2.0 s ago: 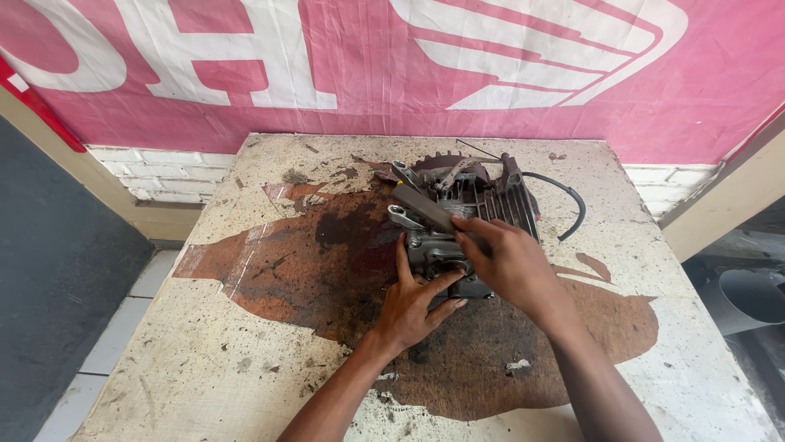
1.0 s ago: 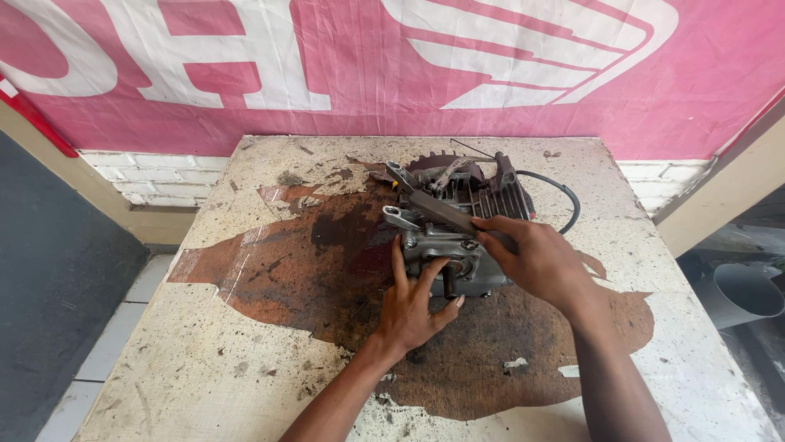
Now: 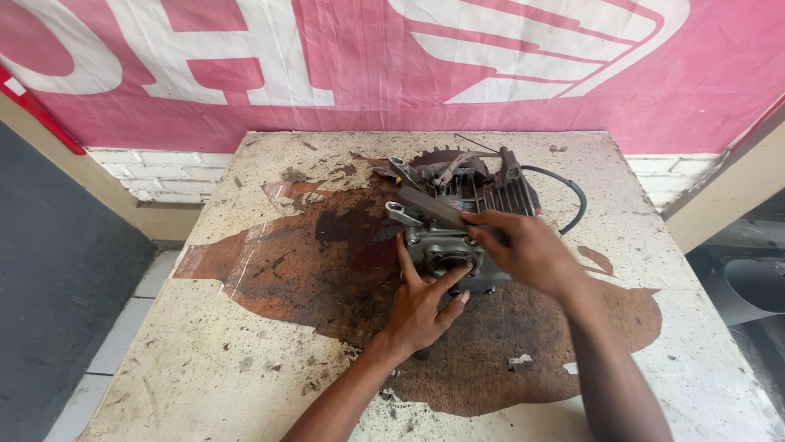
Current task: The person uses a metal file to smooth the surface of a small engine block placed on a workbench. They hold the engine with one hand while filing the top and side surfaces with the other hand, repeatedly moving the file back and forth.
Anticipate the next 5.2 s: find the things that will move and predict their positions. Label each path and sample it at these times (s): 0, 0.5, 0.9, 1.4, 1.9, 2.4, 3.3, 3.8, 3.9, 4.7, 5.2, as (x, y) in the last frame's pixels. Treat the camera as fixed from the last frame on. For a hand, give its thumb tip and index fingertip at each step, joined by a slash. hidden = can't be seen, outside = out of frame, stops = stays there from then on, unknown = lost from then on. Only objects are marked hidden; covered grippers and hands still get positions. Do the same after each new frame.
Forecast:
right hand: (478, 237)/(465, 229) (495, 241)/(482, 231) (469, 245)/(462, 223) (466, 241)/(455, 223) (461, 238)/(450, 224) (477, 239)/(468, 219) (465, 237)/(457, 217) (475, 238)/(465, 221) (496, 245)/(483, 227) (477, 240)/(466, 220) (481, 240)/(471, 221)

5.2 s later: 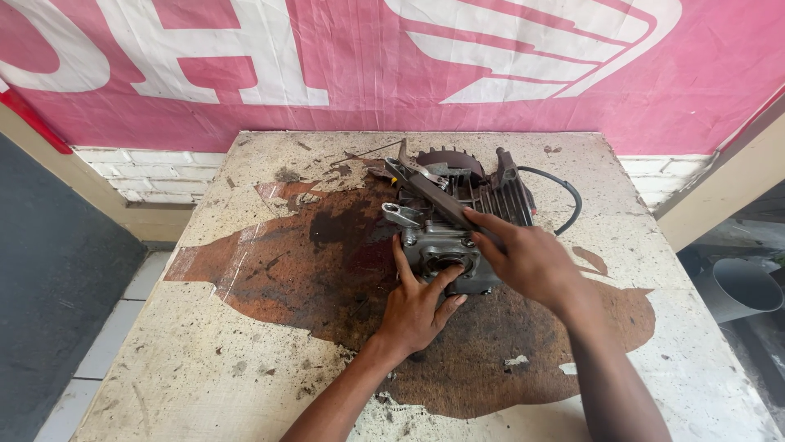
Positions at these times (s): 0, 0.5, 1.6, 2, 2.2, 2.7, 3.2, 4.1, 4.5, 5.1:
flat metal file: (451, 206) (465, 216) (432, 215) (444, 217) (426, 214) stops
right hand: (479, 240)/(468, 221) (502, 242)/(483, 223) (467, 241)/(447, 222) (482, 245)/(463, 225) (453, 248)/(443, 227) (452, 244)/(443, 224) (453, 252)/(444, 232) (450, 251)/(448, 232) (468, 252)/(454, 229) (454, 247)/(447, 239)

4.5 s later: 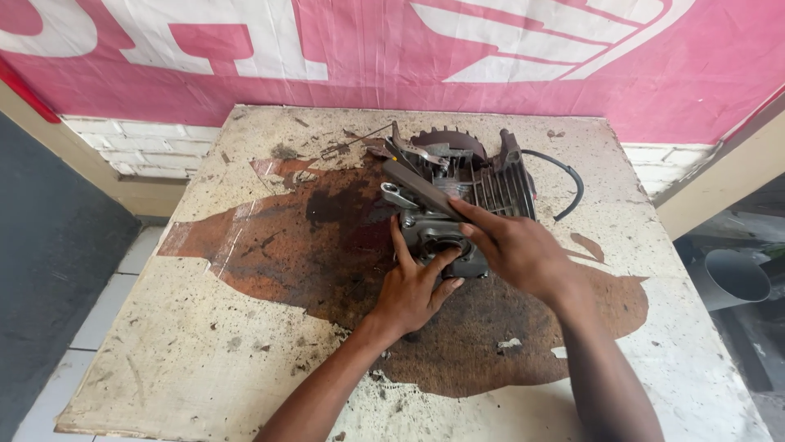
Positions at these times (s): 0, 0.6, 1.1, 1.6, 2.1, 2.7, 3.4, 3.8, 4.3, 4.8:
flat metal file: (430, 194) (424, 194) (430, 196) (437, 199) (437, 196) (452, 192) (441, 189) (451, 192) (447, 191) (441, 188)
right hand: (468, 233)/(454, 210) (454, 228)/(447, 220) (464, 221)/(456, 216) (468, 225)/(463, 209) (470, 218)/(464, 206) (483, 218)/(480, 202) (465, 215)/(459, 196) (482, 218)/(471, 200) (477, 219)/(470, 200) (470, 222)/(462, 198)

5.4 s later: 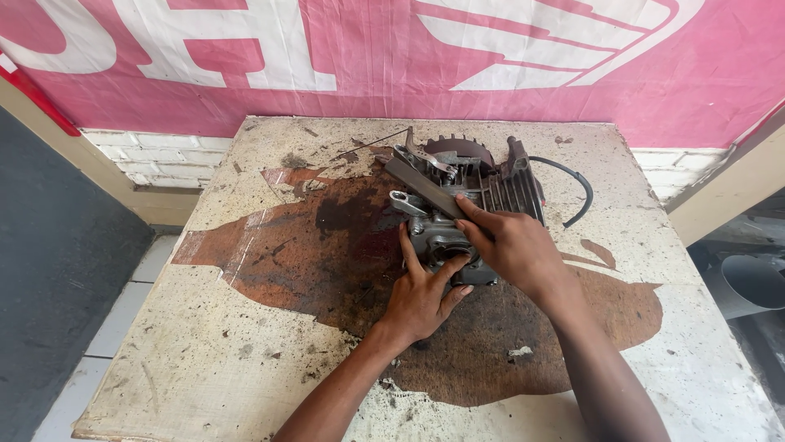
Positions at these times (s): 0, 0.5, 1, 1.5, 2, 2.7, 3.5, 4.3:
flat metal file: (435, 196) (440, 194) (438, 196) (437, 194) (433, 196) (458, 199) (432, 195) (459, 199)
right hand: (463, 228)/(458, 203) (467, 228)/(462, 206) (461, 226)/(456, 202) (463, 225)/(458, 204) (461, 228)/(454, 209) (488, 228)/(478, 208) (453, 225)/(451, 206) (490, 228)/(483, 211)

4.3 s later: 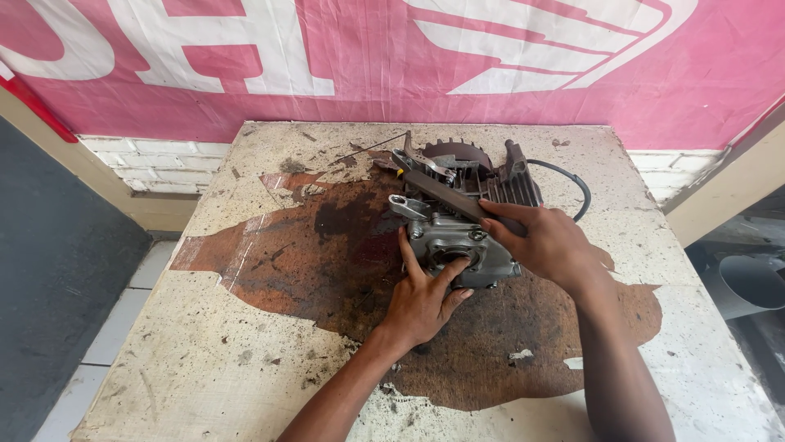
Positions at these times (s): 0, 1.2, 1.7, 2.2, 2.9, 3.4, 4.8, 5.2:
flat metal file: (457, 201) (434, 199) (432, 199) (433, 201) (448, 203) (451, 203) (456, 202) (440, 200)
right hand: (489, 229)/(482, 213) (458, 233)/(454, 213) (458, 233)/(453, 215) (458, 232)/(452, 213) (482, 228)/(473, 213) (483, 228)/(475, 215) (487, 229)/(477, 214) (471, 228)/(464, 212)

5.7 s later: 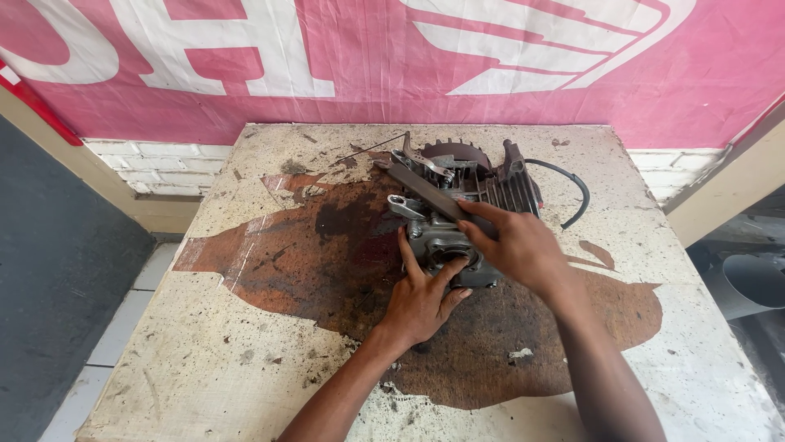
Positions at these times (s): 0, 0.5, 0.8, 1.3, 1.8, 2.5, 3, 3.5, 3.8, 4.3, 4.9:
flat metal file: (437, 199) (439, 200) (432, 200) (430, 201) (552, 178) (508, 192) (504, 193) (511, 196) (502, 184) (501, 183) (522, 205)
left hand: (466, 285)/(465, 254) (467, 286)/(466, 255) (467, 286)/(466, 253) (465, 286)/(463, 253) (468, 288)/(468, 259) (491, 317)/(503, 280) (464, 281)/(449, 268) (505, 255)/(502, 226) (508, 254)/(500, 222) (503, 254)/(497, 224) (498, 255)/(496, 228)
right hand: (466, 229)/(459, 213) (463, 234)/(458, 218) (450, 233)/(449, 216) (443, 237)/(447, 218) (565, 231)/(580, 179) (531, 234)/(531, 202) (518, 232)/(517, 209) (532, 225)/(529, 215) (519, 216)/(516, 204) (519, 219)/(516, 206) (551, 242)/(543, 227)

